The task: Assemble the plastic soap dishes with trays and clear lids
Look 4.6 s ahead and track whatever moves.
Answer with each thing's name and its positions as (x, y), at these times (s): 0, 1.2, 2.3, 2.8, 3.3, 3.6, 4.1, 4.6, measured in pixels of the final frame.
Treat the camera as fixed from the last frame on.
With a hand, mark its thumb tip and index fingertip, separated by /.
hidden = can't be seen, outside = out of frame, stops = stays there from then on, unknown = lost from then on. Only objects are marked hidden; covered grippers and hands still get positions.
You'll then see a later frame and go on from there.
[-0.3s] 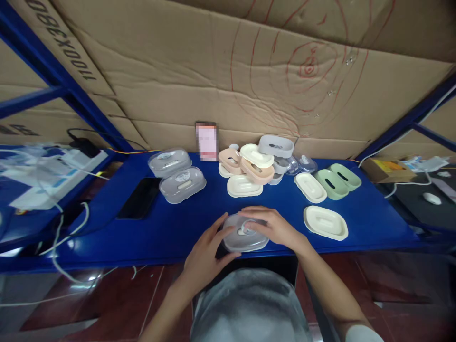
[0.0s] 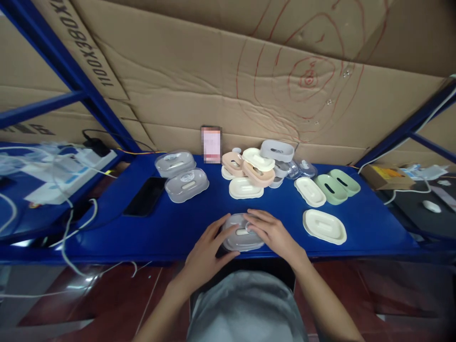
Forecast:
gray soap dish with clear lid: (243, 233) (190, 200) (193, 194) stops
cream oval tray: (246, 189) (246, 189) (244, 225) (243, 226) hidden hidden hidden hidden
pink slotted soap dish: (258, 175) (258, 175) (262, 177) (252, 204) (243, 223) (243, 223) (243, 222) (241, 226)
clear oval lid: hidden hidden hidden hidden (284, 161) (286, 161) (290, 158) (243, 220)
left hand: (234, 248)/(238, 226) (184, 212)/(173, 194) (236, 239)/(243, 224) (235, 237)/(237, 212) (236, 238)/(238, 232) (236, 239)/(238, 232) (237, 239)/(238, 231) (236, 240)/(233, 210)
right hand: (250, 227)/(241, 214) (254, 239)/(247, 224) (260, 195)/(261, 181) (255, 217)/(249, 209) (255, 230)/(246, 220) (284, 162)/(289, 156) (290, 157)/(291, 154) (253, 241)/(243, 231)

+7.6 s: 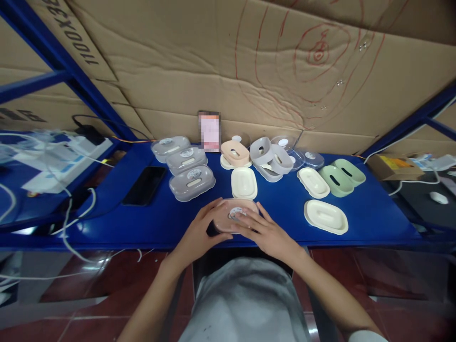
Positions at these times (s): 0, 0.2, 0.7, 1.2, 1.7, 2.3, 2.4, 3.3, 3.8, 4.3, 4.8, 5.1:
pink slotted soap dish: (236, 217) (235, 217) (235, 217) (163, 153) (169, 139) stops
cream oval tray: (244, 182) (244, 182) (244, 182) (244, 182) (244, 182) (238, 209) (240, 215) hidden hidden hidden hidden hidden
clear oval lid: (236, 214) (235, 213) (235, 213) (160, 145) (168, 133) stops
gray slotted soap dish: (261, 149) (261, 149) (261, 149) (261, 149) (261, 149) (261, 149) (261, 150) (236, 211) (238, 213) (238, 215) stops
clear oval lid: hidden hidden hidden hidden hidden hidden hidden (281, 145) (291, 142) (249, 186) (237, 213) (239, 213)
left hand: (230, 232)/(227, 204) (230, 232)/(227, 204) (228, 233)/(226, 205) (170, 169)/(143, 147) (174, 149)/(146, 129) (237, 224)/(245, 216) (240, 230)/(247, 218) (234, 227)/(236, 206) (233, 228)/(237, 208) (235, 231)/(224, 195) (236, 234)/(231, 200) (235, 233)/(228, 199)
right hand: (250, 232)/(231, 228) (250, 233)/(231, 226) (245, 234)/(236, 213) (250, 228)/(250, 199) (248, 227)/(245, 205) (256, 182)/(251, 173) (256, 170)/(253, 158) (251, 229)/(240, 218) (290, 144)/(289, 136) (270, 188)/(255, 179) (242, 235)/(231, 221) (240, 234)/(229, 221)

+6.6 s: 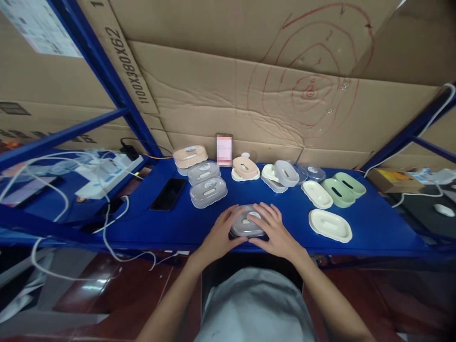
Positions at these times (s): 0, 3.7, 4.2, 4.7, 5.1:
gray slotted soap dish: (248, 222) (197, 168) stops
clear oval lid: (250, 217) (197, 161) stops
gray slotted soap dish: (286, 174) (285, 170) (255, 199) (252, 205) (240, 188)
cream oval tray: (270, 174) (270, 174) (270, 174) (274, 174) (277, 200)
left hand: (247, 238)/(245, 209) (197, 172)/(183, 160) (243, 215)/(250, 201) (247, 213)/(253, 209) (236, 203)/(241, 193)
right hand: (250, 239)/(246, 218) (287, 192)/(287, 178) (269, 210)/(261, 204) (283, 182)/(279, 175) (284, 208)/(278, 203)

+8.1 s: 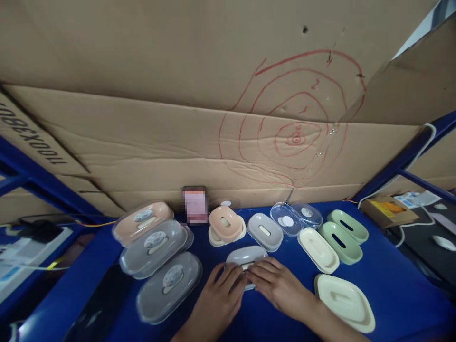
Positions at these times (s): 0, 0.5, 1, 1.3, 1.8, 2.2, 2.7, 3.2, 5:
gray slotted soap dish: (247, 265) (249, 269) (250, 271) (250, 269) (250, 269) (249, 267) (248, 262) (247, 265) (166, 284)
clear oval lid: (286, 219) (292, 215) (259, 254) (254, 259) (266, 246) (249, 261) (248, 257) (248, 261) (170, 273)
cream oval tray: (345, 302) (345, 302) (345, 302) (345, 302) (345, 302) (345, 302) (345, 302) (345, 302) (303, 293)
left hand: (238, 287)/(249, 277) (236, 290)/(245, 283) (235, 289)/(247, 269) (235, 287)/(245, 264) (234, 288)/(252, 270) (233, 282)/(239, 257) (235, 283)/(242, 258) (235, 282)/(241, 264) (231, 331)/(249, 310)
right hand: (254, 290)/(241, 277) (297, 228)/(293, 226) (283, 238)/(274, 234) (260, 282)/(256, 248) (278, 247)/(273, 230) (262, 279)/(246, 266) (256, 279)/(247, 258) (258, 285)/(246, 265) (299, 308)/(290, 283)

